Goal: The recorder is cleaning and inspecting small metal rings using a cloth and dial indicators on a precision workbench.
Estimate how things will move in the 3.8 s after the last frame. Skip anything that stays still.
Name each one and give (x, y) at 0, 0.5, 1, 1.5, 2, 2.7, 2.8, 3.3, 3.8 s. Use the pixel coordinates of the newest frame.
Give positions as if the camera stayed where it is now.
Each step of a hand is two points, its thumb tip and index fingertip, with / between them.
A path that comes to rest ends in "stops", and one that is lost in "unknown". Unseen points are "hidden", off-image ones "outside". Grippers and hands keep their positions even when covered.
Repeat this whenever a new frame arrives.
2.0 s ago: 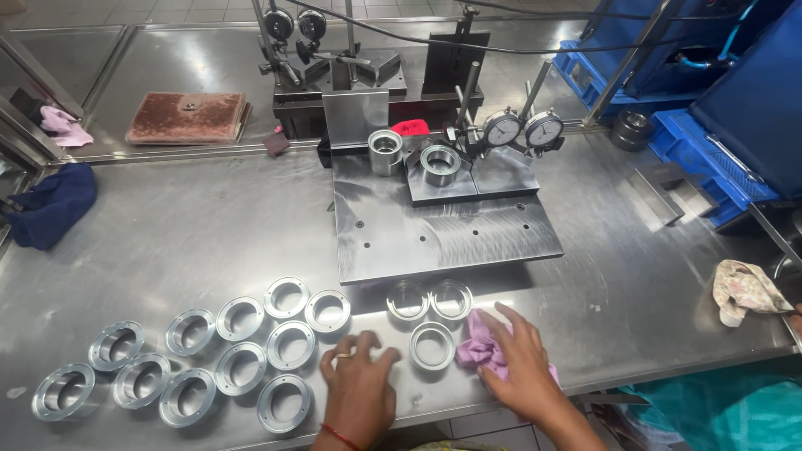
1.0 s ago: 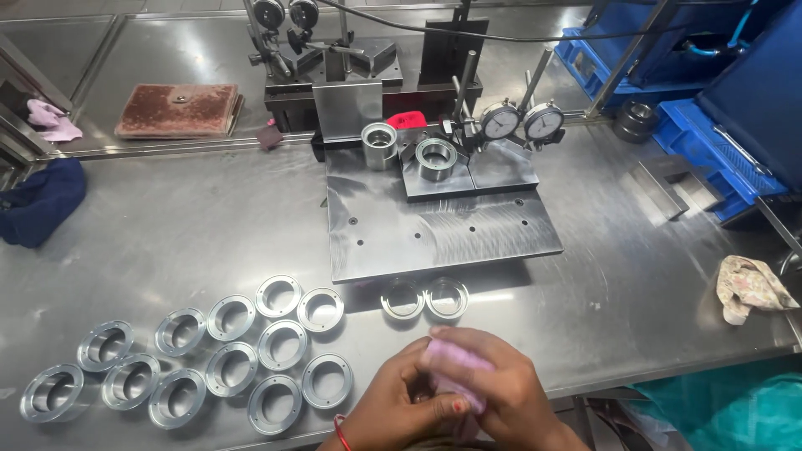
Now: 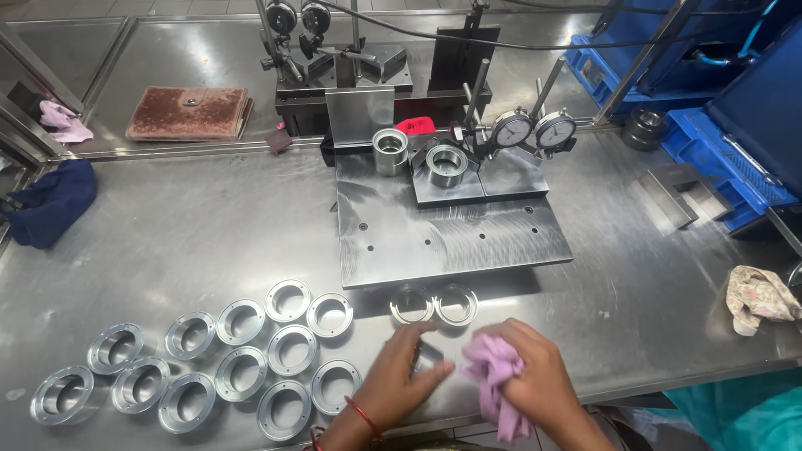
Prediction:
pink cloth: (496, 376) (472, 369) (493, 410) (477, 427) (511, 395) (493, 381) (493, 381) (516, 385) (489, 415)
metal ring: (426, 355) (386, 394) stops
metal ring: (411, 307) (414, 307) (475, 374) (467, 365) (464, 346) (422, 334) (411, 339) (368, 340) (368, 340)
metal ring: (455, 306) (455, 306) (455, 306) (455, 306) (455, 306) (455, 306) (455, 306) (455, 326) (487, 381)
left hand: (435, 351)/(430, 327) (409, 329)/(403, 321) (475, 418)/(462, 401) (468, 409)/(459, 390) (446, 364)/(461, 303) (453, 353)/(453, 317) (445, 353)/(428, 316) (447, 343)/(447, 334) (487, 425)/(468, 404)
right hand: (479, 373)/(473, 341) (488, 371)/(472, 352) (468, 373)/(446, 338) (469, 366)/(448, 343) (496, 391)/(498, 359) (501, 382)/(493, 350) (500, 385)/(492, 352) (516, 374)/(516, 332) (478, 375)/(456, 341)

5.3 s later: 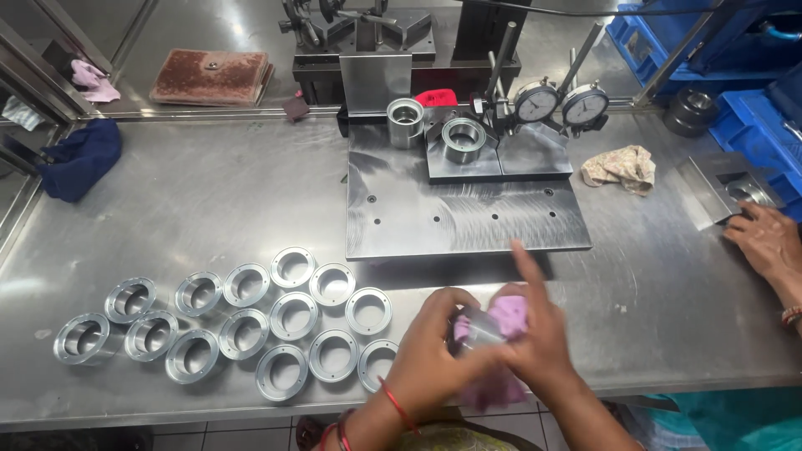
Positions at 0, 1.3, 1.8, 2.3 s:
pink cloth: (499, 345) (528, 322) (523, 327) (498, 331)
metal ring: (378, 366) (378, 366) (378, 366) (333, 391)
metal ring: (368, 311) (368, 311) (368, 311) (345, 323)
metal ring: (476, 335) (417, 314) (426, 336) hidden
metal ring: (292, 267) (292, 267) (292, 267) (264, 279)
metal ring: (332, 284) (332, 284) (332, 284) (306, 297)
metal ring: (333, 356) (333, 356) (333, 356) (300, 368)
left hand: (511, 376)/(484, 315) (356, 267)/(438, 285) (461, 356)/(427, 339) (336, 340)/(317, 275)
right hand: (476, 333)/(515, 252) (511, 354)/(495, 329) (496, 350)/(488, 323) (376, 416)/(347, 318)

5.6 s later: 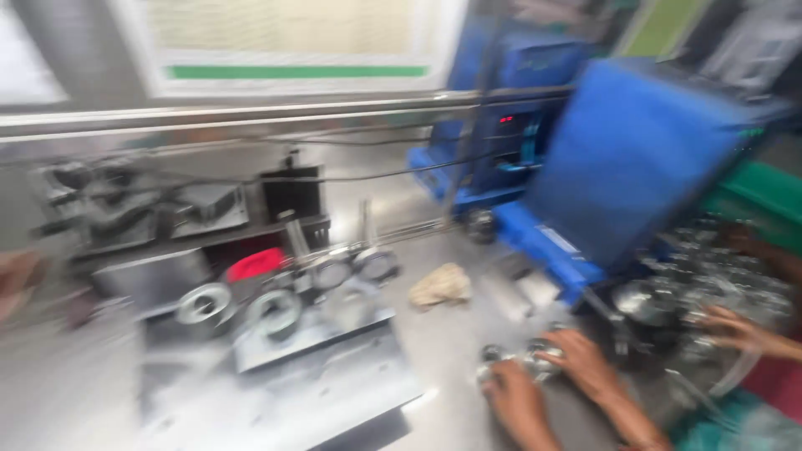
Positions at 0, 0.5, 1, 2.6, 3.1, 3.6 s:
metal ring: (496, 363) (367, 316) (363, 309) hidden (396, 438) outside
metal ring: hidden (529, 396) (529, 396) hidden (448, 369) (351, 326)
left hand: (493, 428)/(487, 403) (524, 416)/(510, 398) outside/(304, 446) (363, 342)/(359, 322) outside/(385, 445) outside
right hand: (551, 357)/(542, 343) (371, 344)/(369, 330) (470, 380)/(476, 348) unknown

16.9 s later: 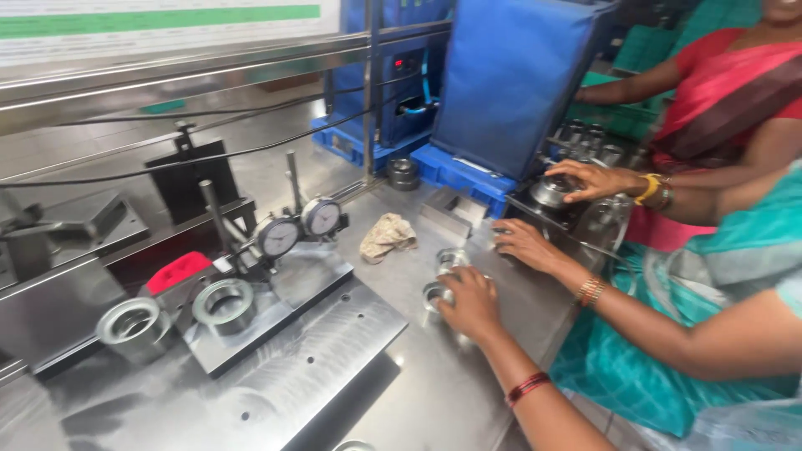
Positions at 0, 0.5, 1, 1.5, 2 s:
metal ring: (436, 298) (430, 342) (428, 362) stops
metal ring: hidden hidden (475, 361) (458, 325) (353, 272)
right hand: (436, 303)/(440, 277) (434, 347)/(431, 319) (470, 390)/(471, 370) (459, 345)/(465, 332) (356, 297)/(360, 280)

